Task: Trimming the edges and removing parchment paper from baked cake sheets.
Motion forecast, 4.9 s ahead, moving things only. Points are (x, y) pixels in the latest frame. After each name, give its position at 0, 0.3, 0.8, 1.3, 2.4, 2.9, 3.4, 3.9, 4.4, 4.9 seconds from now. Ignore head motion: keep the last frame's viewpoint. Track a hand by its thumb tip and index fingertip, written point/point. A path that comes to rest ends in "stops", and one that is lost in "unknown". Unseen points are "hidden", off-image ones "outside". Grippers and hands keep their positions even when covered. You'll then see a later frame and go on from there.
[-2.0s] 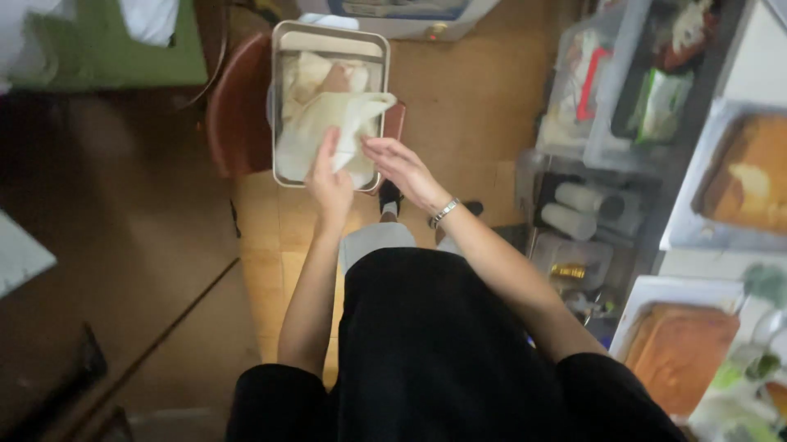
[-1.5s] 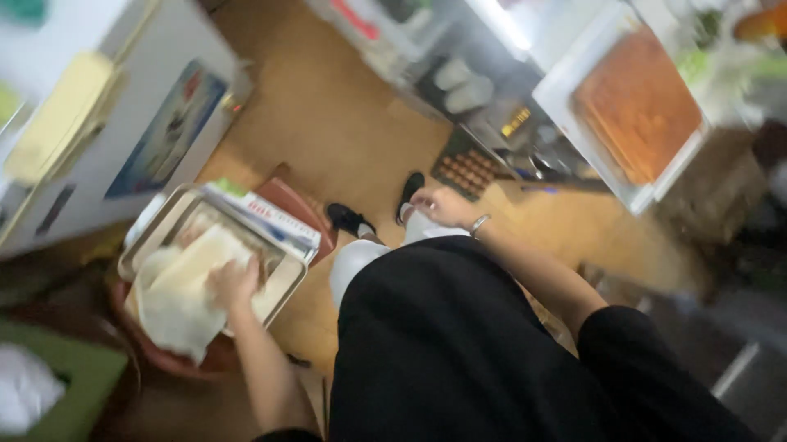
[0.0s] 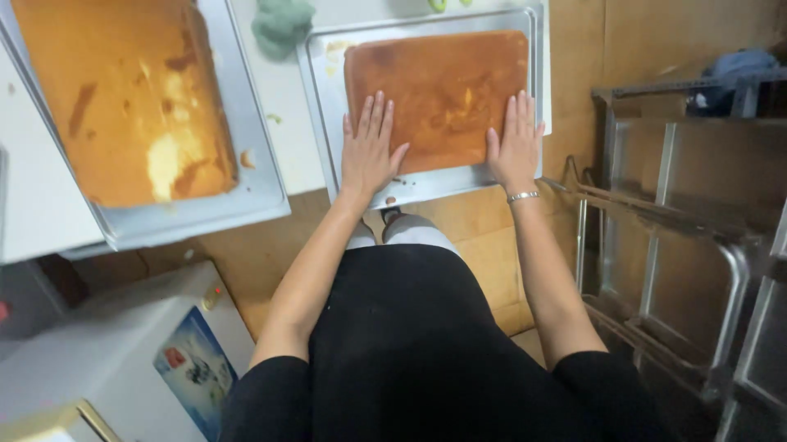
dark golden sponge cake sheet: (437, 101) (437, 101) (437, 101) (433, 125) (415, 117) (423, 115) (364, 99) stops
left hand: (407, 145)/(388, 99) (407, 122)/(383, 75) (392, 133)/(367, 93) (363, 108)/(350, 103) (340, 155)/(323, 142) (362, 127)/(357, 114) (338, 139)/(304, 116) (401, 144)/(375, 105) (201, 147)/(140, 133) (199, 158)/(144, 135)
right hand: (490, 129)/(514, 94) (464, 115)/(489, 83) (481, 114)/(498, 76) (508, 93)/(507, 87) (505, 124)/(509, 110) (485, 100)/(480, 92) (520, 105)/(534, 87) (427, 136)/(436, 94) (438, 138)/(446, 103) (441, 151)/(452, 119)

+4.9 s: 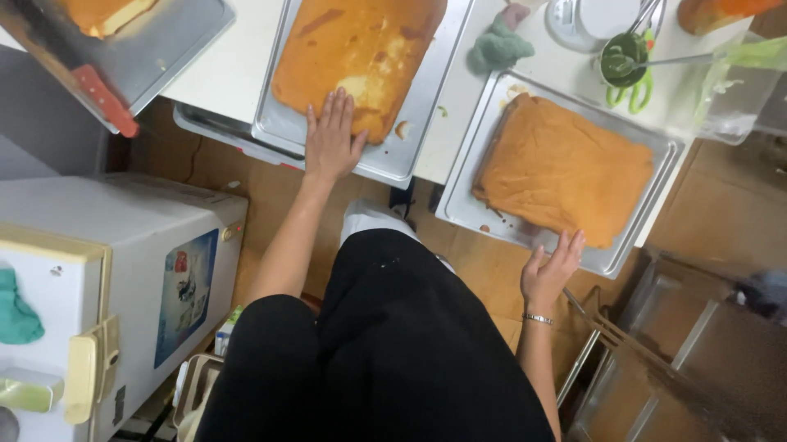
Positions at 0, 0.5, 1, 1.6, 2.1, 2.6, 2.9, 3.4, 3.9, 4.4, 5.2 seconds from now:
sponge cake sheet with patchy underside: (359, 55) (359, 55) (378, 61) (347, 46) outside (370, 49) (373, 55) (357, 33) outside stops
long serrated knife with red handle: (68, 71) (68, 71) (68, 71) (68, 71) (68, 71) (68, 71) (68, 71) (68, 71) (68, 71) outside (270, 98)
left hand: (366, 132)/(345, 93) (358, 110)/(344, 72) (350, 44)/(335, 21) (355, 31)/(361, 35) outside (327, 100)/(329, 68) (349, 90)/(348, 69) (351, 72)/(341, 39) (122, 103)/(92, 92) (134, 121)/(117, 119) (295, 155)/(311, 157)
right hand: (540, 247)/(567, 230) (480, 256)/(500, 242) (429, 111)/(450, 99) (416, 63)/(421, 65) (448, 49)/(462, 30) (425, 152)/(443, 131) (429, 119)/(450, 103) (426, 107)/(453, 87) (419, 99)/(440, 82) (377, 107)/(395, 84) (278, 214)/(282, 195)

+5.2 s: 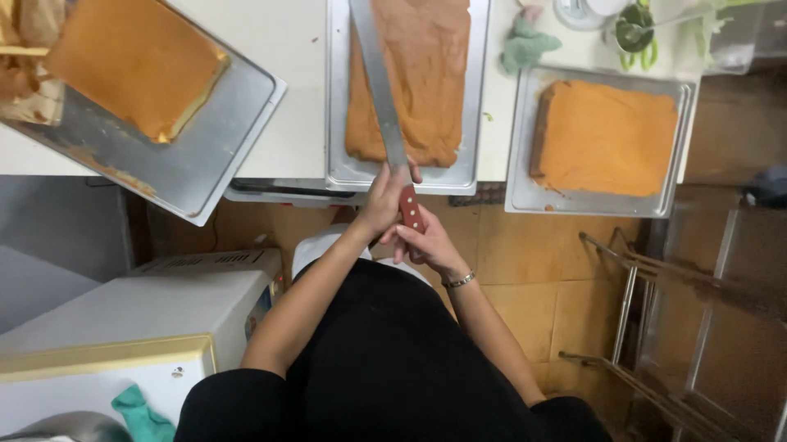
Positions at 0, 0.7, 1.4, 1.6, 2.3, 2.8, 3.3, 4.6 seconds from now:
long serrated knife with red handle: (386, 110) (487, 90) (397, 13) (387, 8) (455, 37) (474, 62) (469, 35) (48, 80)
metal baking tray with crumbs: (135, 96) (135, 96) (135, 96) (135, 96) (135, 96) (135, 96) (135, 96) (131, 32)
left hand: (397, 165)/(407, 164) (386, 119)/(380, 106) (397, 88)/(394, 81) (398, 85)/(395, 77) (418, 101)/(415, 56) (427, 47)/outside (422, 47)/(424, 4) (148, 121)/(150, 124)
right hand: (401, 224)/(392, 208) (454, 209)/(449, 209) (407, 171)/(406, 178) (398, 168)/(398, 174) (434, 182)/(430, 185) (443, 193)/(437, 196) (447, 186)/(440, 187) (243, 151)/(239, 127)

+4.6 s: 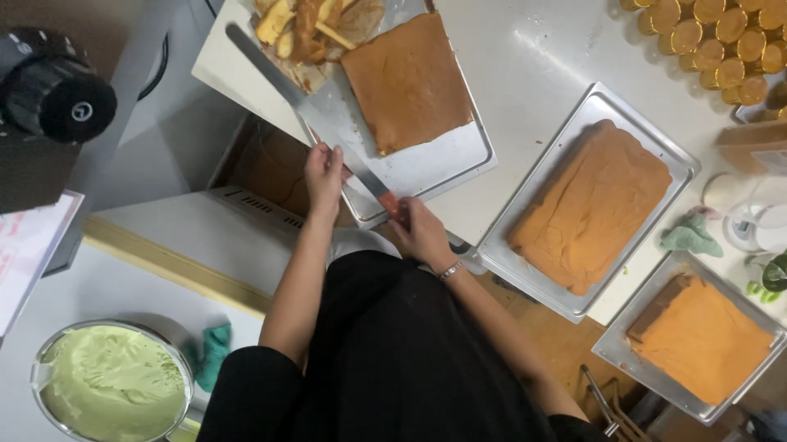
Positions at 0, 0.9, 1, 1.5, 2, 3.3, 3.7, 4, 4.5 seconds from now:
long serrated knife with red handle: (322, 129) outside stops
metal baking tray with crumbs: (384, 96) (387, 103) (387, 104) (383, 105) (385, 115) (393, 80) stops
cake trimming strip: hidden hidden hidden hidden hidden (356, 57) (361, 22) stops
left hand: (338, 148)/(336, 149) (339, 40)/(335, 37) (333, 27)/(327, 29) (354, 7)/outside outside (374, 79)/(339, 69) (330, 32)/(314, 8) (334, 29)/(328, 14) (339, 40)/(338, 41)
right hand: (393, 222)/(403, 203) (394, 215)/(393, 209) (393, 215)/(393, 209) (385, 211)/(386, 207) (387, 212)/(387, 208) (390, 164)/(390, 161) (407, 183)/(407, 180) (419, 198)/(419, 195) (446, 205)/(443, 215)

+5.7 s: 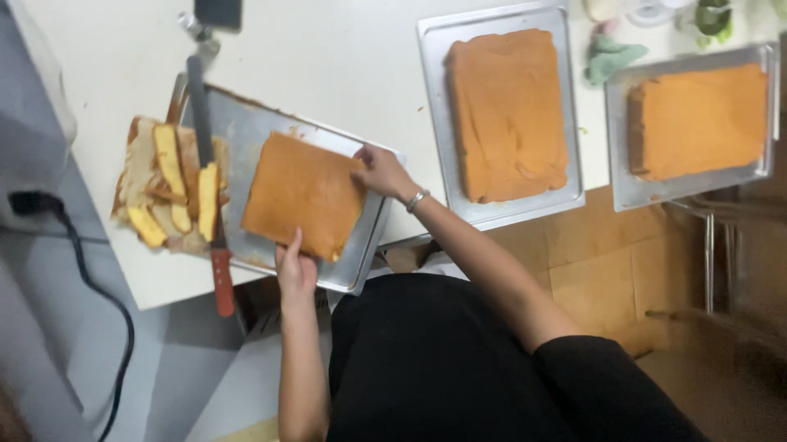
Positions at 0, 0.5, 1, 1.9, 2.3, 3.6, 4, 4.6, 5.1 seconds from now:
trimmed square cake: (305, 196) (348, 163) stops
metal baking tray with crumbs: (273, 184) (246, 189) (285, 182) (350, 128) (336, 119) stops
left hand: (297, 229)/(284, 214) (271, 274)/(258, 274) (276, 266)/(262, 267) (276, 181)/(273, 179) (344, 151)/(343, 142) unknown
right hand: (353, 171)/(357, 158) (371, 158)/(364, 148) (403, 194)/(406, 180) (444, 227)/(448, 225) (457, 223)/(460, 227) unknown

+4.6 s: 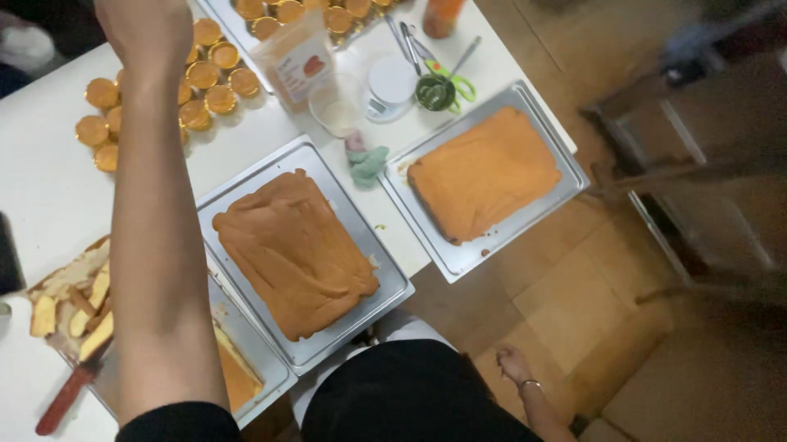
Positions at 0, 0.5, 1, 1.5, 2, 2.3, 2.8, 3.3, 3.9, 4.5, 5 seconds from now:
clear plastic container with green piping bag: (528, 135) (528, 135) (528, 135) (528, 135) (528, 135) (528, 135) (533, 143) (547, 129) (664, 24) outside outside
left hand: outside (458, 148)/(467, 152) (753, 263)/(742, 263) (755, 182)/(746, 184) (570, 159)/(568, 160) (535, 162)/(529, 164) (516, 164)/(512, 166) (524, 159)/(521, 159) (621, 66)/(616, 70) outside outside
right hand: (499, 349)/(492, 351) (549, 439)/(544, 437) (698, 398)/(691, 384) (705, 283)/(697, 277) (628, 135)/(627, 141) (557, 140)/(553, 141) (539, 146)/(529, 141) (550, 132)/(541, 121) (667, 35)/(665, 9) outside outside

